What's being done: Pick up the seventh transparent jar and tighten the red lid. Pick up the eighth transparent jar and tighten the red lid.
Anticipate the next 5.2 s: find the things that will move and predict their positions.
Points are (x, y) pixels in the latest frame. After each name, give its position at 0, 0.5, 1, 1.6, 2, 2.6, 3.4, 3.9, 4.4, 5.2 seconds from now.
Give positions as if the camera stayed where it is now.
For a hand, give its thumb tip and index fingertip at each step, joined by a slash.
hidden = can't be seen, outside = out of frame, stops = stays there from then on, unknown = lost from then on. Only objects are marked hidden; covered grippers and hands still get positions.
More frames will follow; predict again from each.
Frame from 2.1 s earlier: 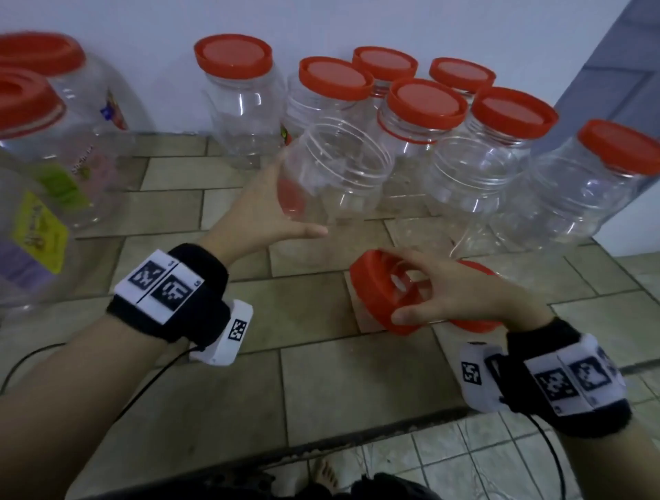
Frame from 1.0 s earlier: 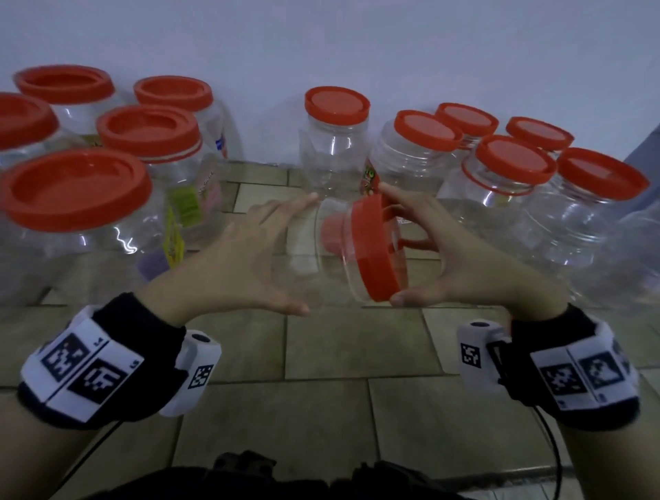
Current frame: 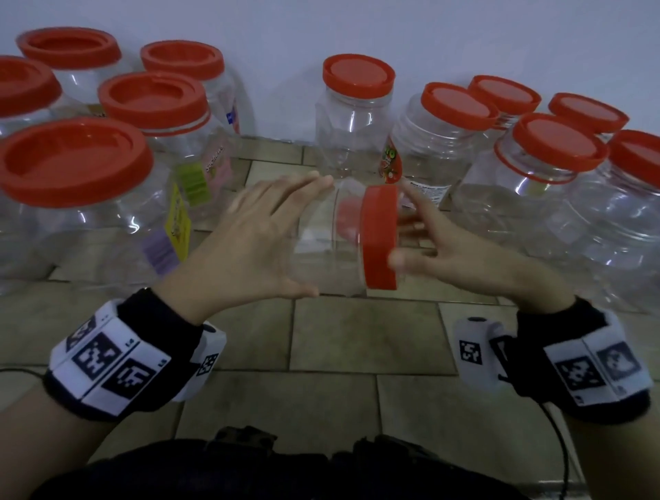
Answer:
small clear plastic jar: (320, 239) (326, 232) (312, 230) (299, 187) (281, 141) (279, 134) stops
red lid with white sticker: (381, 237) (384, 224) (362, 211) (296, 131) (269, 83) (272, 76) stops
faceted clear jar with pale label: (353, 132) (353, 132) (353, 132) (353, 132) (353, 132) (353, 132) (353, 132) (353, 132) (353, 132) (368, 61)
red lid with folding handle: (358, 75) (358, 75) (358, 75) (358, 75) (358, 75) (362, 73) (375, 62) (300, 196) (277, 218) (269, 217)
left hand: (324, 296)/(329, 181) (331, 293)/(328, 174) (319, 292)/(302, 167) (281, 267)/(282, 261) (280, 262)/(285, 258) (280, 262)/(286, 258) (278, 240)/(285, 231) (277, 191)/(271, 135) (266, 209)/(268, 179) (258, 208)/(262, 179)
right hand: (389, 263)/(389, 178) (392, 279)/(390, 155) (360, 252)/(371, 148) (293, 147)/(317, 90) (258, 98)/(292, 70) (315, 79)/(325, 58) (384, 75)/(383, 56) (333, 187)/(321, 160) (358, 114)/(355, 88) (380, 50)/(379, 40)

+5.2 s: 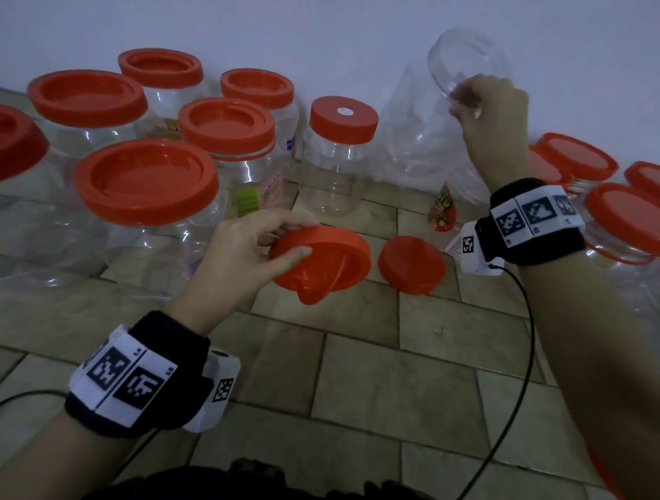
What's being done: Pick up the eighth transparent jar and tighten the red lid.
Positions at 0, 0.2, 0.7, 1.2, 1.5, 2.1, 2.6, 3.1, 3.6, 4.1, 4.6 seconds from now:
faceted clear jar with pale label: (438, 111) (466, 94) (379, 256) (359, 300) (361, 325) (361, 325) (366, 309) (374, 307) (380, 325) (367, 333) (368, 361)
red lid with folding handle: (320, 260) (307, 268) (222, 317) (182, 360) (167, 384) (263, 257) (460, 241) (418, 248) (419, 262) (440, 311) (466, 369)
left hand: (311, 250)/(319, 220) (294, 252)/(305, 217) (216, 272)/(221, 231) (192, 285)/(196, 239) (186, 274)/(190, 226) (216, 224)/(206, 136) (349, 335)/(338, 221) (378, 343)/(317, 223) (395, 378)/(324, 232) (359, 384)/(342, 247) (372, 421)/(373, 264)
right hand: (453, 103)/(453, 92) (488, 81)/(488, 67) (419, 260)/(412, 248) (403, 308)/(394, 292) (378, 306)/(376, 242) (372, 195)/(381, 139) (513, 209)/(506, 189) (455, 213)/(451, 205) (453, 244)/(441, 226) (462, 258)/(450, 246) (437, 409)/(442, 253)

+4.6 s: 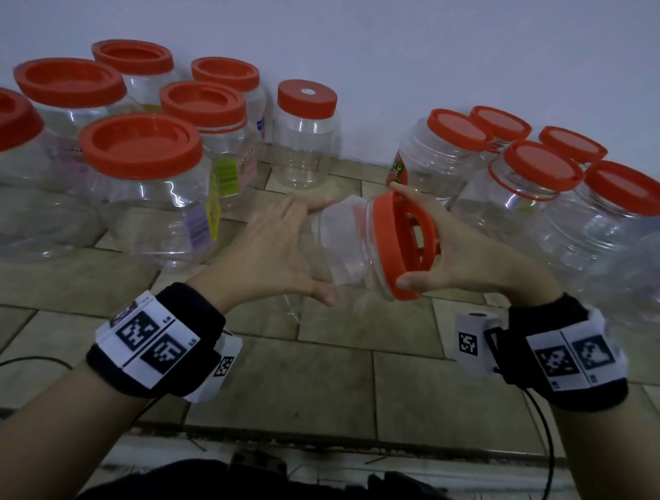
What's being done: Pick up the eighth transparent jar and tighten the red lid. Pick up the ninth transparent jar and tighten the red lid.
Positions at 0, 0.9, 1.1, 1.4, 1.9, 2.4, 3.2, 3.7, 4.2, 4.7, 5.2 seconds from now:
faceted clear jar with pale label: (335, 255) (335, 248) (336, 249) (338, 251) (335, 252) (335, 249) (336, 250) (335, 247) (315, 237) (314, 231) (279, 188)
red lid with folding handle: (402, 245) (398, 243) (398, 245) (399, 251) (398, 255) (394, 248) (393, 249) (393, 244) (360, 210) (336, 179) (283, 132)
left hand: (342, 303)/(337, 199) (346, 298)/(335, 199) (345, 298)/(336, 199) (345, 301)/(339, 199) (342, 305)/(342, 203) (340, 299)/(334, 199) (345, 303)/(335, 199) (345, 305)/(334, 199) (328, 288)/(295, 184) (268, 253)/(269, 198) (263, 272)/(263, 254)
right hand: (389, 290)/(387, 183) (388, 260)/(391, 187) (410, 310)/(403, 179) (396, 261)/(397, 189) (406, 281)/(401, 187) (388, 305)/(398, 183) (367, 278)/(389, 180) (379, 253)/(398, 182) (354, 252)/(382, 185) (328, 215)/(347, 169) (288, 146)/(306, 132)

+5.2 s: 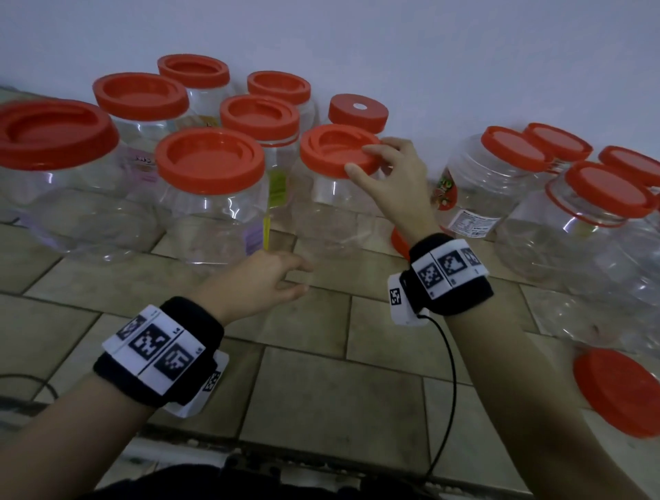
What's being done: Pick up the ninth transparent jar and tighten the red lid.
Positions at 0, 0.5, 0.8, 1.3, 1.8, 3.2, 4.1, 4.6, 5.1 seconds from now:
clear jar with red-green label and barcode: (481, 190) (481, 190) (481, 190) (481, 190) (481, 190) (490, 186) (437, 250) (422, 273) (400, 273)
red lid with recessed top: (517, 147) (517, 147) (517, 147) (517, 147) (517, 147) (553, 136) (568, 197) (508, 229) (506, 192)
left hand: (317, 289)/(313, 269) (321, 293)/(323, 274) (342, 290)/(346, 270) (402, 289)/(409, 270) (417, 278)/(425, 260) (481, 178)/(492, 159) (416, 257)/(428, 226) (395, 279)/(412, 228) (391, 316)/(341, 204)
right hand: (347, 164)/(363, 149) (375, 199)/(386, 166) (421, 239)/(424, 215) (477, 275)/(475, 253) (484, 252)/(482, 230) (568, 152)/(577, 141) (603, 222)/(626, 195) (557, 230)/(565, 211) (553, 202)/(545, 187)

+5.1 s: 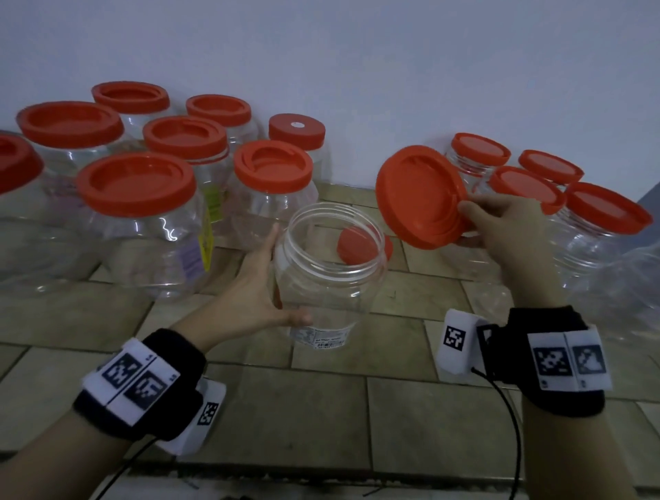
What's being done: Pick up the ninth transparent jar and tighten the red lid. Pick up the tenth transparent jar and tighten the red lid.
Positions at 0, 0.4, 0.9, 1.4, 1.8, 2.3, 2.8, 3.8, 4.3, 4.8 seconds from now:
clear jar with red-green label and barcode: (328, 278) (329, 283) (316, 273) (330, 278) (315, 275) (310, 265) (333, 275) (384, 302) (361, 320) (306, 324)
red lid with recessed top: (422, 197) (354, 230) (383, 265) (384, 257) (386, 270) (394, 275) (418, 293) (459, 305) (447, 319) (361, 283)
left hand: (317, 320)/(273, 217) (328, 315)/(283, 213) (333, 316)/(305, 211) (348, 326)/(325, 209) (339, 333)/(337, 208) (345, 337)/(345, 218) (358, 345)/(368, 237) (406, 366)/(393, 251) (394, 388)/(371, 262) (332, 378)/(281, 238)
right hand: (460, 203)/(453, 190) (391, 214)/(384, 212) (387, 289)/(374, 204) (381, 264)/(381, 199) (393, 342)/(375, 208) (386, 328)/(391, 209) (394, 323)/(414, 226) (451, 315)/(453, 231) (435, 372)/(433, 241) (458, 289)/(414, 291)

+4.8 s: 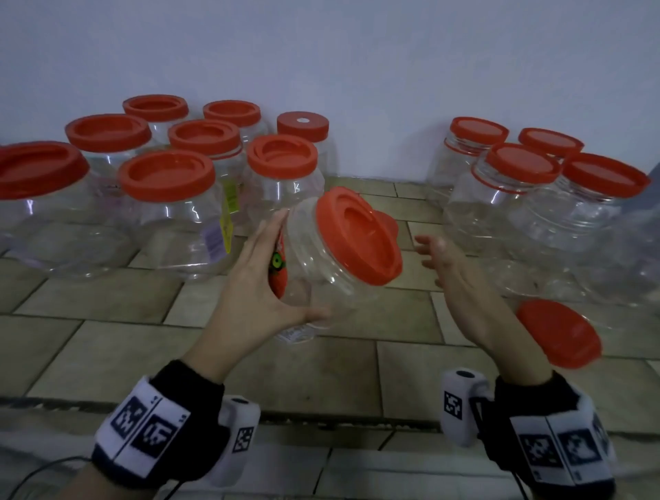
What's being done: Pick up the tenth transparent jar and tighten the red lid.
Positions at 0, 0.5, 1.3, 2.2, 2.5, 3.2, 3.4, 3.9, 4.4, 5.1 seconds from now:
clear jar with red-green label and barcode: (312, 271) (264, 273) (267, 256) (278, 256) stops
red lid with recessed top: (358, 235) (274, 215) (262, 204) (269, 205) stops
small clear plastic jar: (534, 240) (534, 240) (534, 240) (475, 267) (453, 292) (371, 303) (371, 301) (359, 306) (370, 299) (395, 288)
small plain red lid: (387, 226) (387, 226) (387, 226) (387, 226) (387, 226) (387, 226) (387, 226) (370, 231) (385, 240) (467, 271)
left hand: (338, 320)/(290, 206) (269, 295)/(224, 213) (278, 272)/(229, 224) (481, 329)/(416, 228) (511, 346)/(399, 223) (421, 341)/(337, 254) (429, 337)/(332, 253) (410, 340)/(311, 251) (420, 350)/(324, 243) (408, 352)/(381, 226)
right hand: (442, 234)/(407, 244) (395, 315)/(394, 288) (519, 247)/(535, 207) (527, 239)/(515, 233) (499, 256)/(493, 249) (423, 225)/(411, 211) (380, 228)/(372, 210) (365, 252)/(358, 212) (381, 252)/(359, 213) (478, 331)/(450, 208)

